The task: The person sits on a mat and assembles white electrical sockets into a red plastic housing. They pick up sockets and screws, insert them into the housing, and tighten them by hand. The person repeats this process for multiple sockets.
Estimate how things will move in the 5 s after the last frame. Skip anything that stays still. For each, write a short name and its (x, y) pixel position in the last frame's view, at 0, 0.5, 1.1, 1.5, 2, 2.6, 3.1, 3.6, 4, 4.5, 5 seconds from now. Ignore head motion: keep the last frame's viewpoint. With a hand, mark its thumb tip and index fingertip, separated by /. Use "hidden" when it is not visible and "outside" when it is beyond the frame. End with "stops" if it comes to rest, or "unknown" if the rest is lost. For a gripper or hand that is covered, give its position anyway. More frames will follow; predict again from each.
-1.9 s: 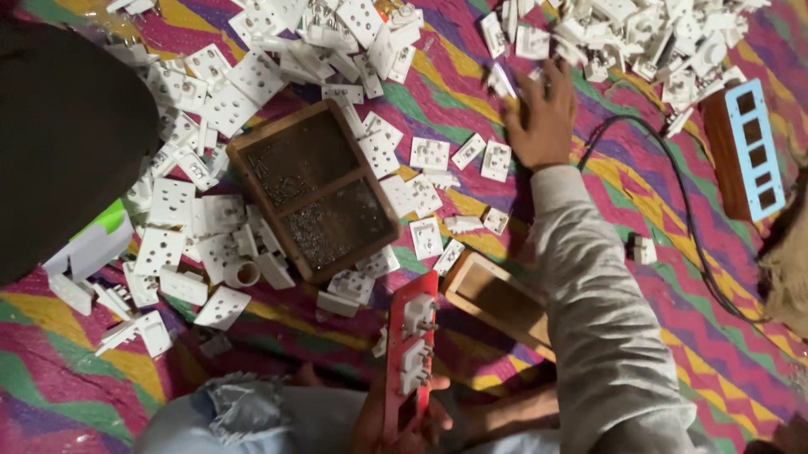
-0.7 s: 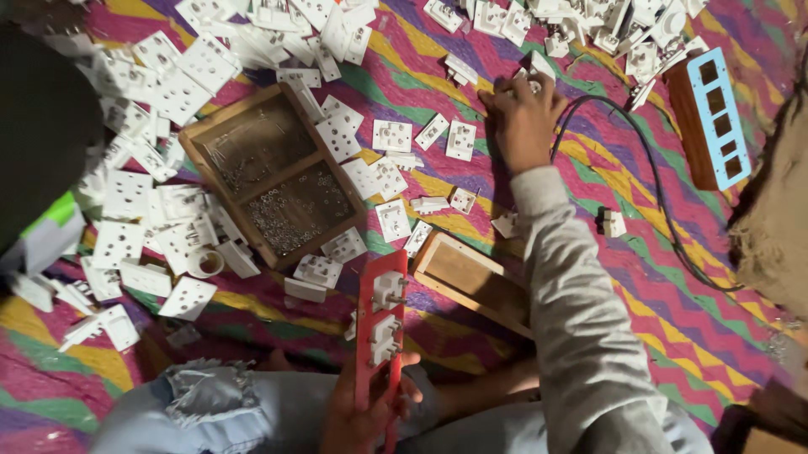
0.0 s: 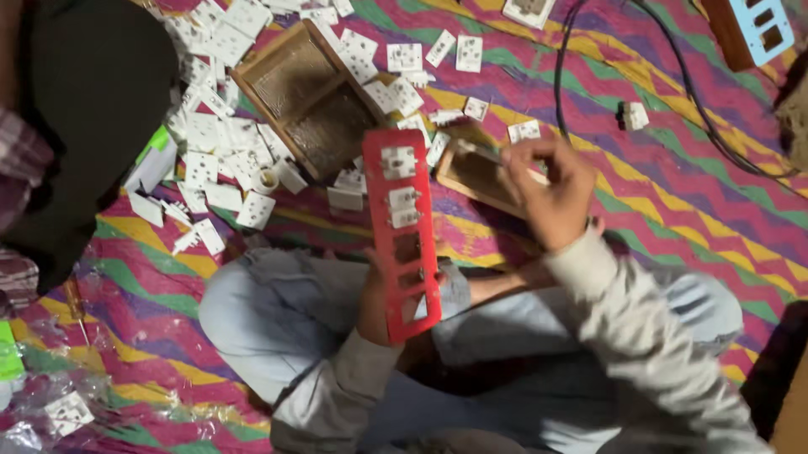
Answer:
red plastic switchboard housing: (401, 233) (425, 241) (437, 243) (438, 244) (429, 242) (425, 241) (426, 240) (432, 242) stops
left hand: (367, 254)/(409, 233) (382, 257)/(435, 235) (388, 257)/(443, 240) (388, 257)/(446, 244) (381, 261)/(447, 242) (375, 258)/(441, 237) (375, 260)/(441, 239) (382, 265)/(444, 249) (387, 265)/(439, 244) stops
right hand: (510, 164)/(518, 160) (465, 242)/(468, 231) (461, 244)/(465, 228) (460, 243)/(467, 229) (451, 261)/(463, 240) (451, 263)/(453, 250) (454, 265)/(462, 234) (448, 263)/(461, 239) (451, 262)/(463, 237) (454, 258)/(467, 235) (455, 258)/(469, 234)

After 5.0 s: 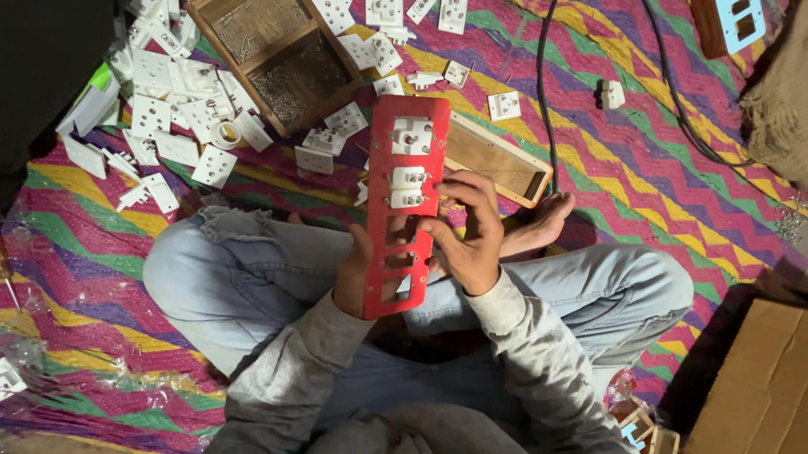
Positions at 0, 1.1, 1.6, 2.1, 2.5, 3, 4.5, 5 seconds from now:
red plastic switchboard housing: (404, 204) (403, 207) (407, 207) (406, 208) (437, 185) (425, 225) (383, 214) (403, 210)
white electrical socket: (504, 106) (504, 106) (504, 106) (504, 106) (504, 106) (504, 106) (528, 105) (432, 218)
left hand: (351, 223)/(410, 204) (352, 226)/(407, 207) (355, 232)/(409, 211) (353, 232)/(406, 218) (403, 262)/(391, 191) (412, 240)/(401, 200) (389, 223)/(386, 203) (377, 218)/(401, 209)
right hand: (422, 222)/(438, 198) (420, 225)/(429, 209) (419, 224)/(432, 197) (415, 227)/(433, 197) (462, 209)/(434, 181) (467, 216)/(438, 234) (507, 109)/(538, 94) (411, 247)/(439, 242)

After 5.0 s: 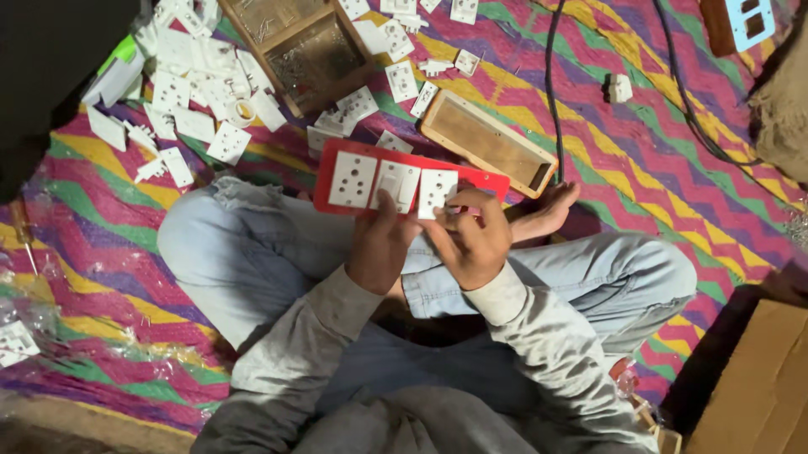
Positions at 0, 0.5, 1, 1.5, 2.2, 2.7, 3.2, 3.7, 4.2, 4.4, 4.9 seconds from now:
red plastic switchboard housing: (410, 185) (392, 192) (386, 192) (391, 193) (337, 170) (341, 173) (364, 179) (384, 199) (382, 206) (388, 212) (372, 190)
white electrical socket: (438, 193) (415, 197) (411, 200) (417, 201) (358, 164) (361, 169) (386, 188) (420, 209) (423, 212) (425, 215) (403, 196)
left hand: (385, 193)/(409, 187) (406, 208)/(395, 193) (405, 209)/(395, 194) (414, 212)/(405, 197) (365, 177)/(353, 167) (370, 180)/(360, 168) (386, 195)/(373, 179) (410, 218)/(392, 190) (415, 226)/(401, 193) (418, 234)/(407, 208) (392, 211)/(381, 184)
right hand: (417, 219)/(445, 215) (513, 178)/(511, 182) (492, 164)/(487, 171) (509, 150)/(501, 156) (287, 10)/outside (281, 2)/outside (432, 130)/(434, 119) (448, 211)/(450, 200) (442, 208)/(446, 195) (442, 216)/(448, 204) (449, 193)/(450, 188)

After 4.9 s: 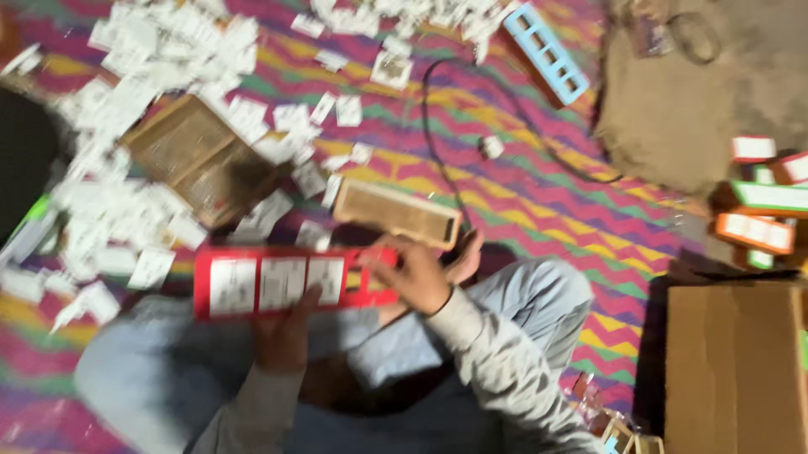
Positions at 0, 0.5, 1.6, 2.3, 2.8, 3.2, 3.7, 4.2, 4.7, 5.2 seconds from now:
red plastic switchboard housing: (297, 280) (383, 262) (338, 250) (270, 244) (303, 254) (343, 264) (344, 267) (342, 265) stops
white electrical socket: (324, 279) (383, 260) (336, 282) (274, 254) (304, 255) (346, 266) (343, 269) (342, 269) (340, 270) (336, 268)
left hand: (321, 294)/(305, 272) (389, 303)/(367, 259) (313, 320)/(344, 260) (250, 293)/(285, 244) (272, 281)/(318, 255) (315, 284)/(361, 283) (309, 282)/(362, 280) (309, 284)/(360, 279) (305, 285)/(356, 276) (303, 286)/(356, 278)
right hand: (366, 265)/(368, 261) (422, 226)/(433, 253) (247, 179)/(245, 172) (255, 173)/(254, 165) (384, 225)/(384, 219) (374, 268)/(373, 255) (366, 271)/(365, 258) (361, 275)/(365, 262) (358, 276)/(366, 274) (353, 282)/(362, 259)

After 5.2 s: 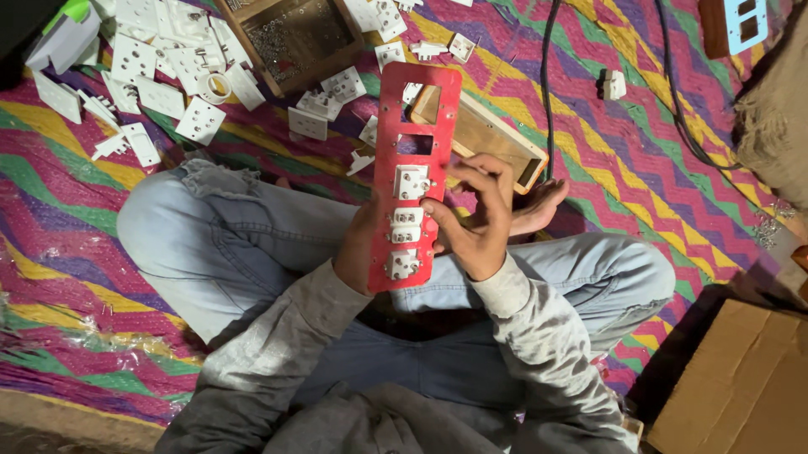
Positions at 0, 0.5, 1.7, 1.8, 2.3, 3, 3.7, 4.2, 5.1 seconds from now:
red plastic switchboard housing: (412, 179) (411, 180) (407, 175) (409, 176) (409, 175) (384, 169) (370, 170) (458, 176) (419, 222)
white electrical socket: (410, 182) (409, 182) (406, 179) (408, 178) (408, 179) (390, 177) (375, 182) (449, 190) (420, 225)
left hand: (371, 192)/(426, 197) (368, 186)/(425, 195) (364, 185)/(425, 188) (363, 186)/(425, 187) (364, 187)/(423, 189) (348, 191)/(409, 186) (333, 205)/(375, 184) (378, 233)/(390, 176) (411, 236)/(428, 206)
right hand: (426, 203)/(445, 180) (423, 206)/(433, 186) (425, 207)/(434, 188) (427, 204)/(442, 193) (430, 206)/(444, 176) (473, 251)/(471, 247) (543, 448)/(534, 431) (418, 250)/(451, 198) (333, 7)/outside

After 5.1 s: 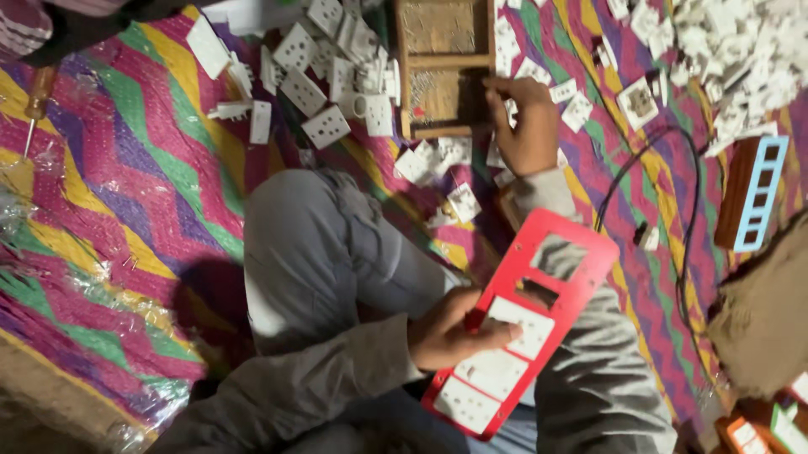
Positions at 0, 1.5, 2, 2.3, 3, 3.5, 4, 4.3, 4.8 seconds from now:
red plastic switchboard housing: (520, 323) (494, 295) (496, 295) (491, 296) (492, 262) (520, 348) (533, 281) (469, 214) (469, 214)
white electrical socket: (520, 327) (494, 302) (494, 304) (487, 304) (493, 256) (508, 335) (479, 279) (462, 245) (465, 240)
left hand: (511, 334)/(530, 311) (496, 310)/(506, 283) (497, 311)/(508, 286) (498, 314)/(508, 288) (514, 299)/(512, 249) (506, 386)/(534, 331) (495, 335)/(496, 278) (448, 264)/(450, 229) (444, 240)/(469, 220)
right hand: (493, 97)/(493, 89) (524, 327)/(534, 325) (510, 314)/(522, 313) (497, 301)/(514, 294) (525, 302)/(510, 285) (557, 339)/(538, 355) (592, 248)/(599, 240) (566, 242)/(573, 235) (561, 243)/(577, 240)

